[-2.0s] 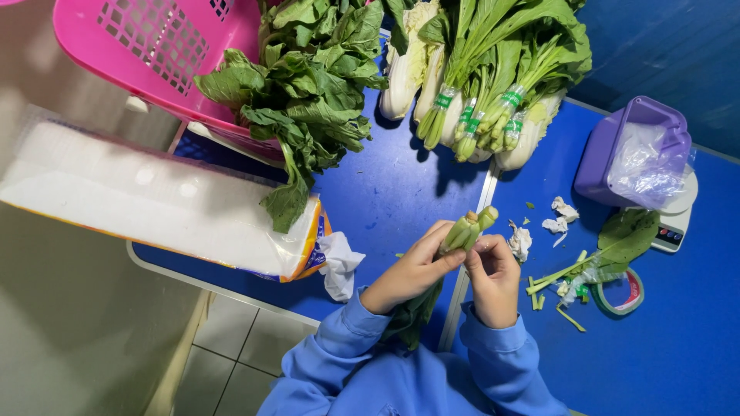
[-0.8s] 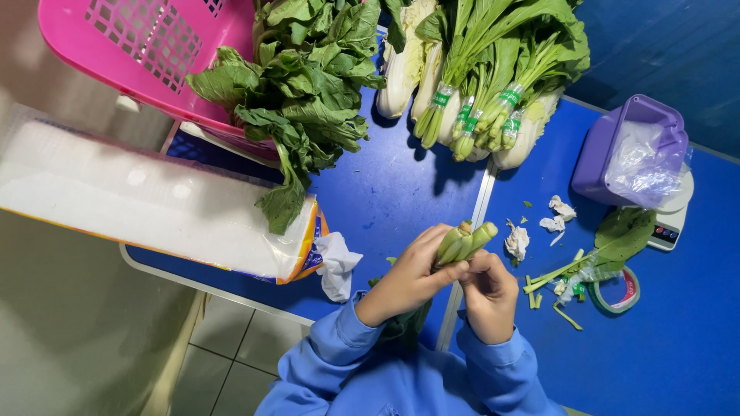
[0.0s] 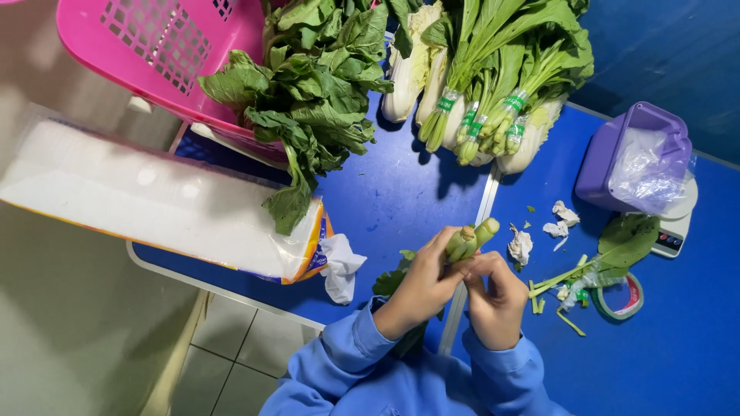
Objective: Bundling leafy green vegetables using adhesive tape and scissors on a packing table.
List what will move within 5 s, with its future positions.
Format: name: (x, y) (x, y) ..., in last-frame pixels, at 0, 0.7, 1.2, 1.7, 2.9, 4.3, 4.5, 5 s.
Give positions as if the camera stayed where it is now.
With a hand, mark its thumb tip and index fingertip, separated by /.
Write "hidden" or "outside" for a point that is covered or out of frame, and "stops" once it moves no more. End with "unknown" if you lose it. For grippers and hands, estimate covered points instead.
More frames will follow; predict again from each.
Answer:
bunch of leafy greens: (442, 273) (464, 275) (467, 276) (435, 266) (410, 229) (402, 256) (409, 267) (432, 271)
green printed tape roll: hidden hidden hidden hidden (450, 250) (452, 235) (487, 236) (497, 225)
left hand: (469, 259)/(473, 226) (456, 266)/(484, 237) (488, 296)/(485, 262) (460, 268)/(454, 245) (443, 234)/(423, 212) (425, 233)/(420, 212) (433, 250)/(429, 233) (449, 270)/(452, 254)
right hand: (467, 265)/(467, 281) (467, 270)/(474, 267) (484, 284)/(482, 270) (470, 283)/(493, 251) (474, 266)/(473, 265) (460, 253)/(459, 249) (533, 248)/(503, 255) (520, 255)/(511, 241)

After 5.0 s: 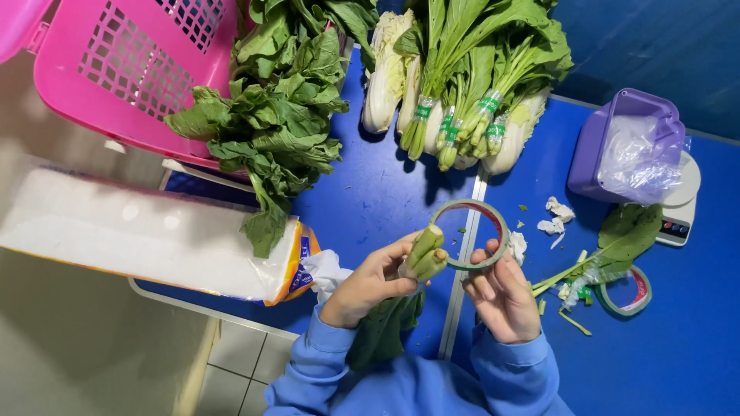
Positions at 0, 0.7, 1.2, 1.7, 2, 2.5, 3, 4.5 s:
bunch of leafy greens: (402, 287) (400, 294) (404, 298) (409, 308) (409, 308) (400, 300) (401, 298) (418, 333)
green printed tape roll: (468, 235) (489, 237) (475, 255) (473, 262) (473, 254) (470, 255) (477, 255) (484, 306)
left hand: (417, 285)/(423, 268) (416, 289)/(425, 263) (427, 306)/(430, 284) (435, 329)/(445, 305) (433, 328)/(443, 304) (419, 316)/(428, 289) (420, 313)/(429, 290) (424, 361)/(443, 340)
right hand: (500, 261)/(490, 247) (494, 273)/(493, 259) (511, 246)/(491, 242) (509, 248)/(478, 239) (514, 260)/(475, 227) (515, 250)/(489, 248) (518, 243)/(480, 238) (523, 282)/(507, 300)

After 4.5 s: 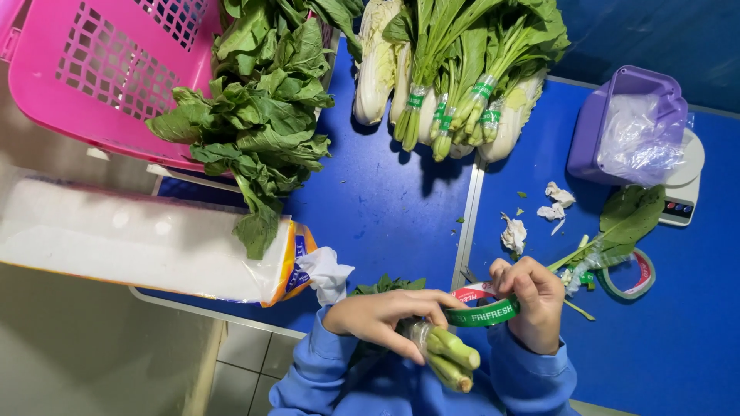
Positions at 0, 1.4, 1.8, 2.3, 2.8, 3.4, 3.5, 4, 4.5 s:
bunch of leafy greens: (414, 333) (410, 302) (414, 311) (429, 313) (406, 291) (391, 311) (384, 311) (390, 303) (396, 305)
green printed tape roll: (480, 304) (465, 283) (469, 277) (461, 252) (492, 242) (489, 247) (492, 243) (498, 248) (491, 254)
left hand: (420, 361)/(440, 338) (427, 319)/(438, 295) (429, 331)/(438, 307) (453, 336)/(458, 306) (432, 303)/(435, 282) (375, 300)/(396, 277) (364, 289)/(381, 273) (373, 291)/(414, 254) (383, 294)/(415, 262)
right hand: (521, 276)/(505, 294) (484, 301)/(471, 291) (486, 284)/(492, 255) (476, 275)/(466, 248) (502, 265)/(495, 250) (521, 280)/(498, 254) (509, 277)/(498, 245) (505, 272)/(503, 258) (511, 273)/(502, 278)

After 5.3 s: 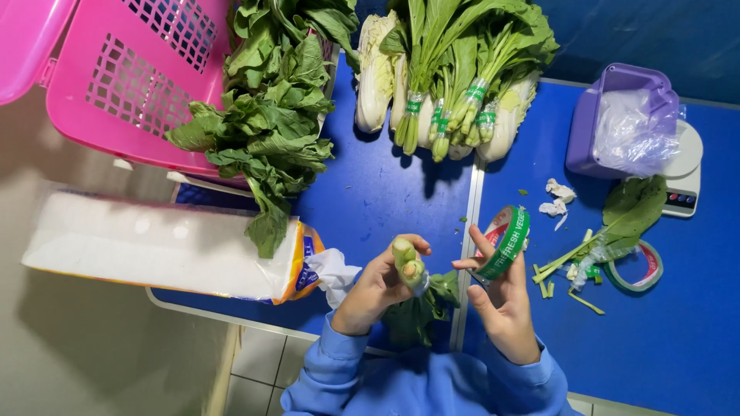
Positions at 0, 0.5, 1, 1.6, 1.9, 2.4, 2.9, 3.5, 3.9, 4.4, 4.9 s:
bunch of leafy greens: (416, 291) (433, 292) (449, 273) (517, 234) (471, 258) (460, 255) (460, 252) (464, 255) (463, 256) (458, 252) (452, 246)
green printed tape roll: (503, 243) (489, 267) (523, 265) (539, 269) (464, 293) (465, 273) (484, 266) (486, 271) (484, 275) (478, 264) (457, 283)
left hand: (412, 287)/(426, 250) (423, 303)/(424, 294) (456, 291)/(463, 258) (408, 242)/(459, 261) (435, 274)/(443, 298) (435, 282)/(443, 291) (445, 289)/(450, 286) (443, 295)/(449, 291) (443, 296)/(447, 292) (439, 289)/(447, 286) (435, 281)/(447, 276)
right hand: (473, 286)/(503, 227) (429, 304)/(434, 276) (451, 298)/(465, 279) (493, 263)/(478, 250) (437, 302)/(436, 293) (440, 301)/(439, 277) (477, 287)/(489, 253) (493, 286)/(482, 286) (492, 288)/(483, 300) (476, 281)/(483, 250) (468, 286)/(461, 279)

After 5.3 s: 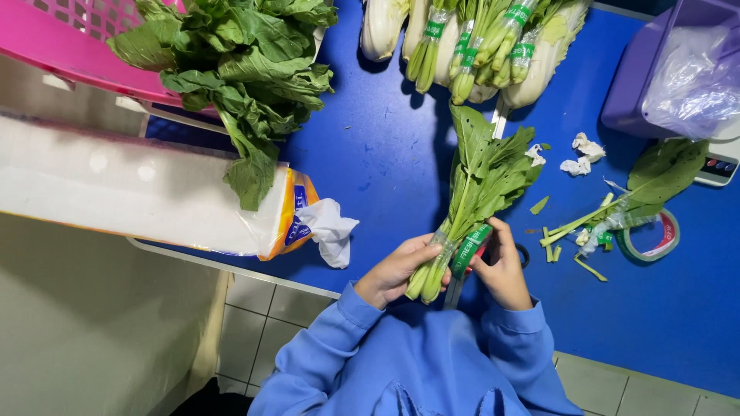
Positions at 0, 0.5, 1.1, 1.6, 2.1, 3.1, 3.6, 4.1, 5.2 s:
green printed tape roll: (469, 248) (477, 272) (471, 269) (472, 272) (466, 282) (468, 347) (451, 328) (432, 308) (448, 284)
left hand: (442, 247)/(454, 244) (441, 245)/(451, 246) (443, 245)/(452, 246) (439, 243)/(451, 241) (440, 245)/(450, 241) (432, 234)/(443, 229) (431, 238)/(443, 232) (427, 238)/(437, 235) (439, 248)/(442, 238)
right hand: (468, 259)/(486, 223) (483, 269)/(486, 260) (476, 268)/(465, 260) (480, 269)/(467, 262) (455, 278)/(451, 248) (438, 333)/(438, 331) (444, 344)/(440, 342) (434, 300)/(441, 312) (442, 259)/(445, 267)

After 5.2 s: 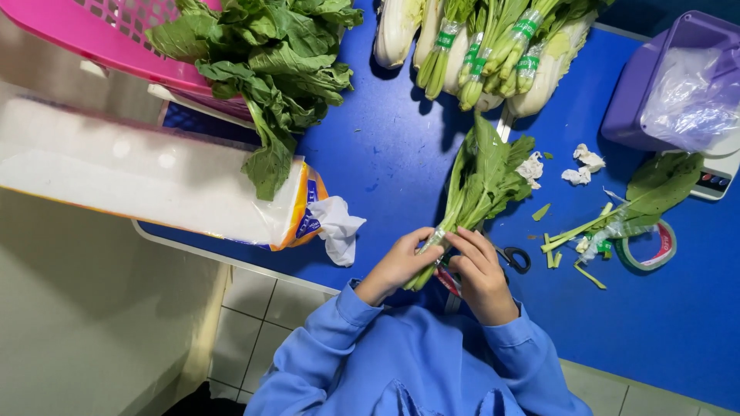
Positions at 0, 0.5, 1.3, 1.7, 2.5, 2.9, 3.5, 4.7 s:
bunch of leafy greens: (465, 208) (468, 208) (471, 205) (471, 203) (483, 209) (486, 211) (477, 190) (542, 224)
green printed tape roll: (452, 281) (450, 267) (447, 261) (449, 264) (455, 282) (466, 278) (481, 265) (489, 274)
left hand: (443, 248)/(445, 239) (440, 251)/(440, 240) (437, 255)/(441, 227) (432, 255)/(437, 219) (436, 256)/(450, 239) (440, 260)/(461, 242) (438, 237)/(452, 217) (460, 240)/(473, 234)
right hand: (446, 256)/(449, 264) (439, 257)/(445, 260) (441, 249)/(446, 252) (444, 240)/(451, 247) (451, 232)/(462, 217) (486, 230)/(485, 223) (478, 269)/(475, 247) (475, 263)/(475, 271)

